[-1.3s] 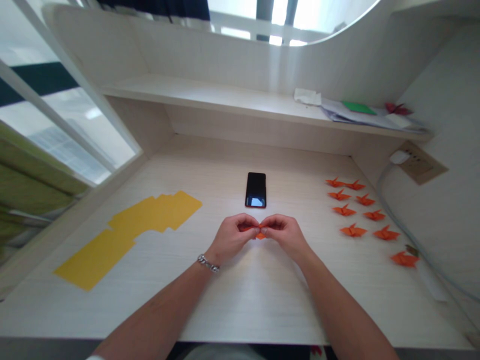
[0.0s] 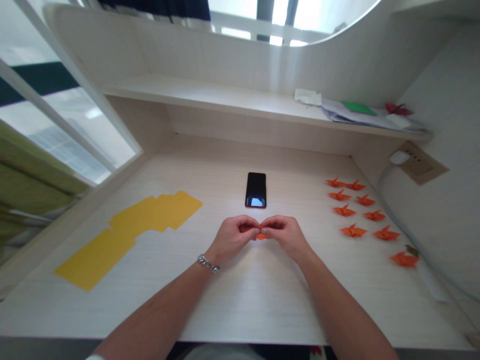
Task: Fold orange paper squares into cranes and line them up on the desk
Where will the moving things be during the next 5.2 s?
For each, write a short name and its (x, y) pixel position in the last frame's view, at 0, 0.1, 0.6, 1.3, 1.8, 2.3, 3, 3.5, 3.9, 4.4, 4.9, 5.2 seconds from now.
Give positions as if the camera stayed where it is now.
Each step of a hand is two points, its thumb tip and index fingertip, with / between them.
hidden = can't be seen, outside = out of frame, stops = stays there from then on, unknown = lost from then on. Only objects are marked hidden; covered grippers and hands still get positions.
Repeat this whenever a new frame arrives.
orange paper crane: (260, 235) (261, 235) (261, 236) (262, 236) (261, 236) (259, 234) (259, 233) (259, 228) (258, 216) (263, 222) (260, 231) (260, 235)
left hand: (260, 231)/(262, 228) (260, 231)/(262, 228) (260, 231)/(261, 229) (260, 233)/(262, 231) (261, 229)/(261, 229) (260, 229)/(259, 226) (258, 227)/(251, 219) (256, 222)/(251, 218) (259, 223)/(261, 217) (260, 226)/(264, 221) (259, 228)/(260, 226) (258, 231)/(260, 229)
right hand: (262, 232)/(261, 226) (262, 232)/(261, 227) (263, 232)/(261, 227) (262, 230)/(260, 228) (262, 229)/(259, 229) (260, 228)/(259, 229) (263, 228)/(267, 224) (267, 221)/(267, 218) (262, 220)/(257, 215) (265, 219)/(261, 218) (261, 228)/(259, 225) (261, 231)/(261, 227)

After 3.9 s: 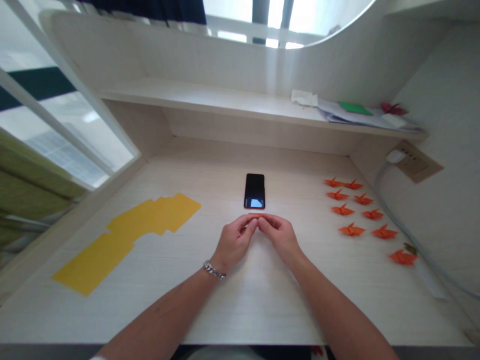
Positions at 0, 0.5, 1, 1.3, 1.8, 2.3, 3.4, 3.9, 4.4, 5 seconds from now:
orange paper crane: (257, 217) (261, 223) (259, 231) (259, 236) (260, 234) (259, 233) (257, 233) (258, 219) (260, 228) (259, 233)
left hand: (258, 224)/(260, 218) (259, 227)/(263, 222) (258, 229)/(259, 227) (257, 232)/(259, 230) (257, 231)/(258, 226) (258, 230)/(257, 224) (256, 226)/(255, 212) (257, 222)/(257, 223) (259, 227)/(261, 228) (259, 232)/(260, 230)
right hand: (261, 221)/(256, 216) (264, 220)/(260, 219) (260, 229)/(258, 226) (260, 232)/(260, 228) (261, 230)/(259, 226) (261, 230)/(259, 228) (261, 228)/(261, 231) (259, 225)/(258, 225) (260, 227)/(263, 225) (262, 232)/(260, 228)

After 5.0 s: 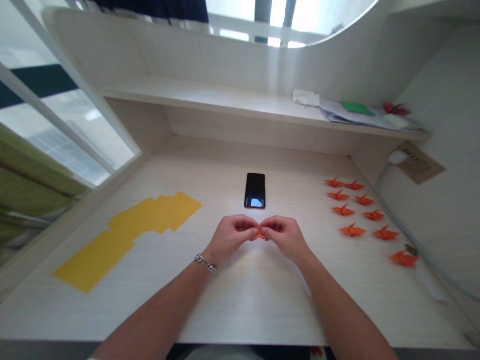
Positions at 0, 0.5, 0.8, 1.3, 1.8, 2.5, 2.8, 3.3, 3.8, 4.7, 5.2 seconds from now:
orange paper crane: (259, 233) (263, 235) (261, 234) (260, 233) (260, 235) (258, 236) (256, 235) (257, 234) (261, 217) stops
left hand: (259, 232)/(261, 229) (258, 234)/(260, 232) (259, 232)/(259, 228) (260, 231)/(257, 225) (257, 231)/(254, 224) (258, 230)/(258, 224) (255, 231)/(255, 226) (254, 228)/(256, 222) (261, 226)/(259, 221) (259, 221)/(253, 216) (258, 221)/(253, 214)
right hand: (262, 232)/(260, 228) (261, 230)/(260, 227) (262, 232)/(260, 229) (264, 231)/(260, 228) (263, 231)/(262, 226) (260, 233)/(259, 228) (260, 233)/(259, 229) (264, 233)/(259, 227) (270, 220)/(265, 215) (267, 221)/(263, 216) (264, 220)/(262, 217)

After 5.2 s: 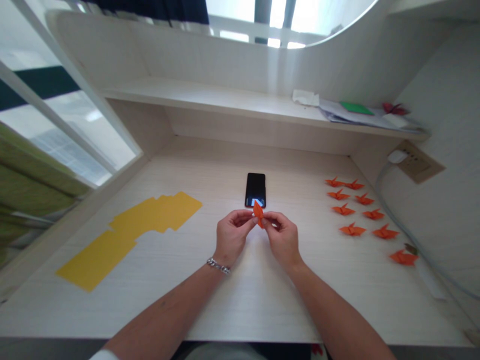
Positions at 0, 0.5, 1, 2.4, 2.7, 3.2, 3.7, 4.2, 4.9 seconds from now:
orange paper crane: (259, 214) (260, 213) (260, 213) (259, 210) (264, 209) (265, 214) (264, 215) (259, 222) (261, 231)
left hand: (258, 220)/(253, 214) (259, 221)/(257, 215) (259, 220)/(256, 217) (259, 223)/(263, 219) (260, 225)/(269, 220) (263, 225)/(262, 219) (259, 223)/(262, 217) (259, 222)/(259, 216) (265, 227)/(262, 225)

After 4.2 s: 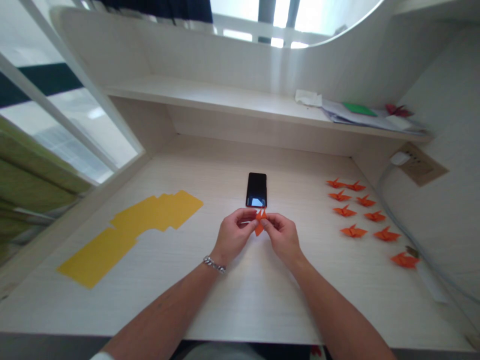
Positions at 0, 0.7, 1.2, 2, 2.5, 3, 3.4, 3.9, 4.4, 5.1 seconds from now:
orange paper crane: (260, 222) (262, 232) (262, 236) (263, 241) (265, 238) (259, 230) (264, 225) (264, 221) (262, 218) (263, 229)
left hand: (260, 222)/(260, 216) (266, 227)/(263, 225) (268, 232)/(266, 231) (271, 236)/(268, 236) (270, 238)/(268, 236) (261, 223)/(262, 224) (265, 230)/(259, 222) (263, 225)/(259, 222) (263, 224)/(258, 218) (262, 228)/(259, 225)
right hand: (262, 221)/(259, 218) (262, 221)/(261, 220) (264, 221)/(263, 223) (263, 227)/(266, 227) (268, 217)/(266, 225) (259, 228)/(262, 235) (269, 217)/(270, 214) (264, 221)/(271, 216) (263, 222)/(264, 217) (266, 229)/(265, 224)

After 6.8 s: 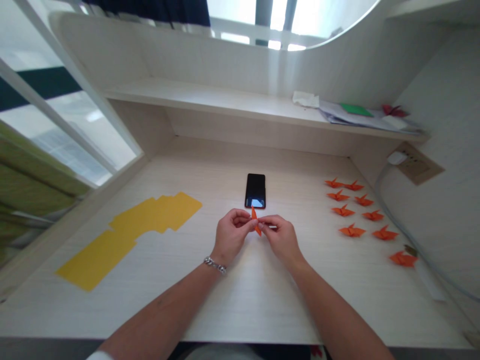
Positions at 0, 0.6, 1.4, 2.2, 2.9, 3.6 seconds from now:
orange paper crane: (256, 221) (258, 219) (260, 235) (258, 235) (260, 225) (260, 227)
left hand: (258, 222)/(250, 217) (259, 224)/(260, 222) (258, 231)/(259, 227) (259, 227)/(260, 225) (264, 229)/(262, 230) (257, 227)/(257, 228)

